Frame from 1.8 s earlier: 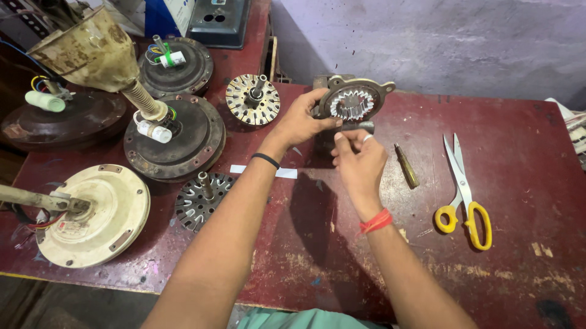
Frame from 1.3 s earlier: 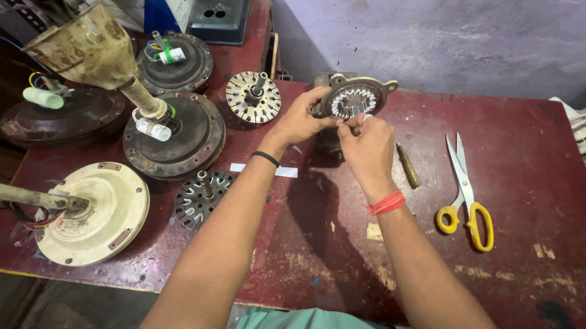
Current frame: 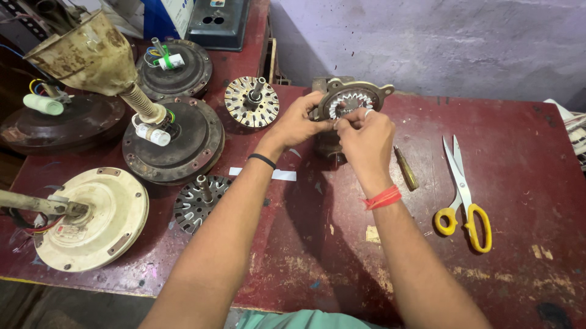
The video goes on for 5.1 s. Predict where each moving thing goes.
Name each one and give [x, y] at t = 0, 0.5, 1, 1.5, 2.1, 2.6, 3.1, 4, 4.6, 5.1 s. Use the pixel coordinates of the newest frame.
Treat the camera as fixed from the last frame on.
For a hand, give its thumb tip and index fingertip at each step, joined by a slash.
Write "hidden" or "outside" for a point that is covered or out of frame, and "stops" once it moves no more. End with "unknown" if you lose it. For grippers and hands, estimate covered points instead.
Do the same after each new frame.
thin copper wire: [336, 157] [336, 158] [337, 159] [335, 135] [337, 156] hidden hidden hidden hidden hidden
left hand: [335, 127]/[341, 108] [338, 128]/[339, 111] [336, 127]/[338, 107] [338, 130]/[337, 109] [334, 127]/[335, 105] [334, 127]/[328, 94] [338, 125]/[326, 127] [331, 127]/[322, 134] [331, 123]/[322, 130] [331, 118]/[302, 94]
right hand: [342, 119]/[340, 121] [341, 119]/[343, 117] [339, 122]/[341, 118] [336, 140]/[337, 136] [354, 127]/[371, 124] [344, 125]/[351, 107] [343, 128]/[341, 107] [337, 130]/[333, 113] [340, 125]/[334, 107] [340, 121]/[336, 106]

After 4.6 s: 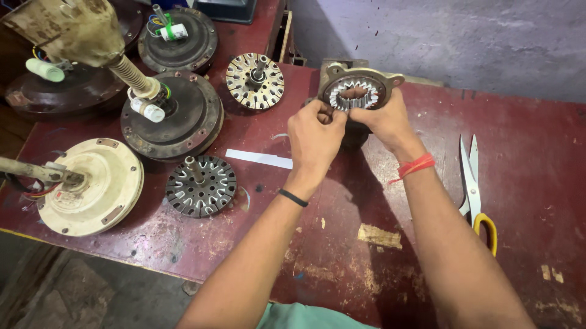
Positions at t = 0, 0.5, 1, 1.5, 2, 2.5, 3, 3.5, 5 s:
left hand: [341, 109]/[331, 116] [343, 103]/[313, 75] [347, 106]/[347, 79] [347, 109]/[349, 85] [347, 107]/[349, 82] [349, 106]/[350, 82] [347, 108]/[350, 82] [347, 109]/[349, 85] [347, 108]/[348, 80]
right hand: [352, 112]/[347, 92] [353, 108]/[350, 90] [359, 110]/[357, 91] [358, 109]/[358, 93] [357, 113]/[358, 94] [359, 106]/[358, 91] [359, 108]/[358, 92] [362, 108]/[364, 92] [357, 108]/[359, 93]

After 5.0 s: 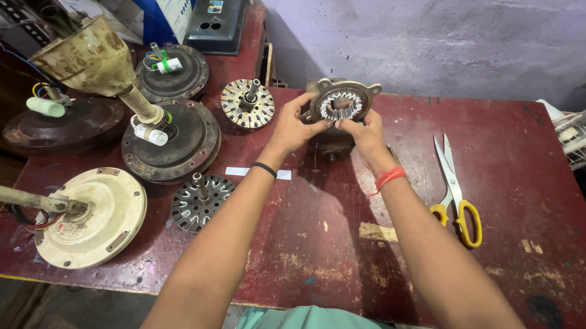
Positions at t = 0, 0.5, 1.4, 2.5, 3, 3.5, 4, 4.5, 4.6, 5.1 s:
thin copper wire: [315, 155] [315, 153] hidden [342, 111] [343, 121] [345, 130] [334, 113] [333, 117] [334, 119] [334, 123]
right hand: [339, 123]/[339, 109] [307, 170]/[307, 161] [362, 153]/[355, 137] [343, 112]/[348, 108] [351, 123]/[348, 106] [351, 131]/[350, 133] [335, 114]/[339, 114] [336, 117]/[337, 112] [337, 122]/[339, 117] [336, 124]/[338, 123]

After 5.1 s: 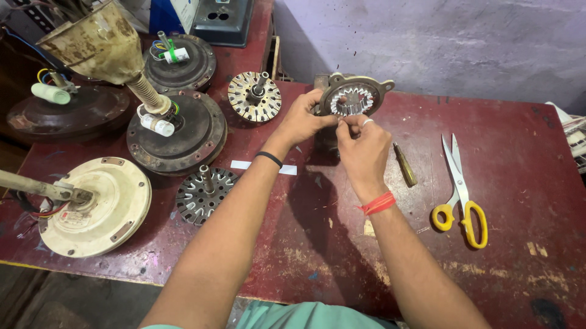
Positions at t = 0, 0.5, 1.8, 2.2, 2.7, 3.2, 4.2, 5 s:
thin copper wire: [340, 120] [337, 120] [331, 131] [338, 145] [337, 147] [325, 160] [326, 149] hidden
left hand: [337, 121]/[342, 102] [336, 122]/[341, 105] [335, 121]/[336, 96] [335, 122]/[336, 96] [334, 124]/[333, 105] [323, 127]/[320, 110] [334, 123]/[332, 99] [333, 124]/[330, 102]
right hand: [342, 120]/[344, 119] [339, 122]/[341, 121] [332, 133]/[334, 130] [351, 121]/[382, 95] [343, 121]/[353, 94] [331, 123]/[336, 95] [339, 128]/[351, 99] [343, 123]/[349, 99]

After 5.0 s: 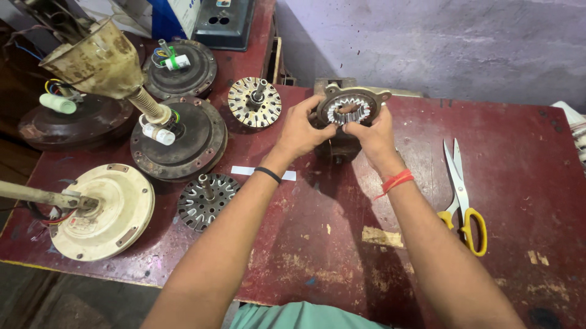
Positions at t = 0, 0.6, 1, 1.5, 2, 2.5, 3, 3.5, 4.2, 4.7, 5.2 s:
thin copper wire: hidden hidden [330, 159] [338, 148] [348, 137] [358, 124] [353, 113] [368, 130] [360, 123] [347, 114] [350, 123]
left hand: [335, 126]/[333, 104] [335, 124]/[331, 99] [336, 124]/[332, 96] [338, 122]/[337, 98] [337, 123]/[336, 96] [339, 127]/[334, 102] [339, 126]/[335, 101] [341, 127]/[336, 102] [341, 127]/[338, 104] [341, 128]/[337, 104] [342, 129]/[344, 111]
right hand: [345, 125]/[352, 100] [357, 140]/[374, 132] [332, 172]/[326, 171] [474, 242]/[434, 237] [337, 153]/[337, 134] [362, 126]/[365, 122] [355, 117]/[358, 112] [368, 130]/[376, 120] [360, 126]/[362, 121] [350, 116]/[355, 110] [359, 137]/[365, 117]

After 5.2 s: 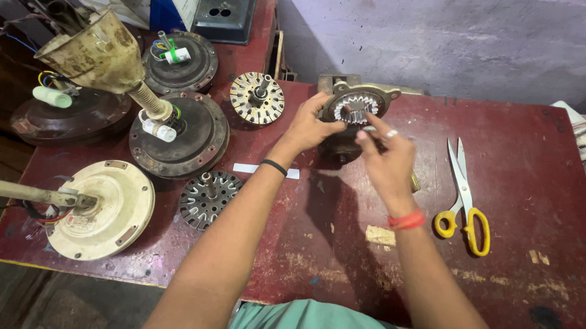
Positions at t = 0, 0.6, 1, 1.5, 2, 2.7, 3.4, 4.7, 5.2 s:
thin copper wire: [352, 121] [354, 131] [340, 124] [342, 117] [340, 128] [341, 125] [336, 133] hidden hidden
left hand: [343, 126]/[345, 108] [341, 126]/[343, 104] [342, 124]/[338, 91] [339, 125]/[344, 96] [339, 127]/[342, 104] [338, 127]/[338, 104] [338, 125]/[336, 107] [335, 132]/[310, 118] [326, 136]/[326, 131]
right hand: [361, 135]/[367, 114] [355, 133]/[354, 131] [342, 126]/[340, 124] [343, 117]/[347, 114] [343, 129]/[343, 124] [346, 126]/[346, 122] [336, 135]/[335, 133] [348, 129]/[347, 109] [342, 132]/[342, 109]

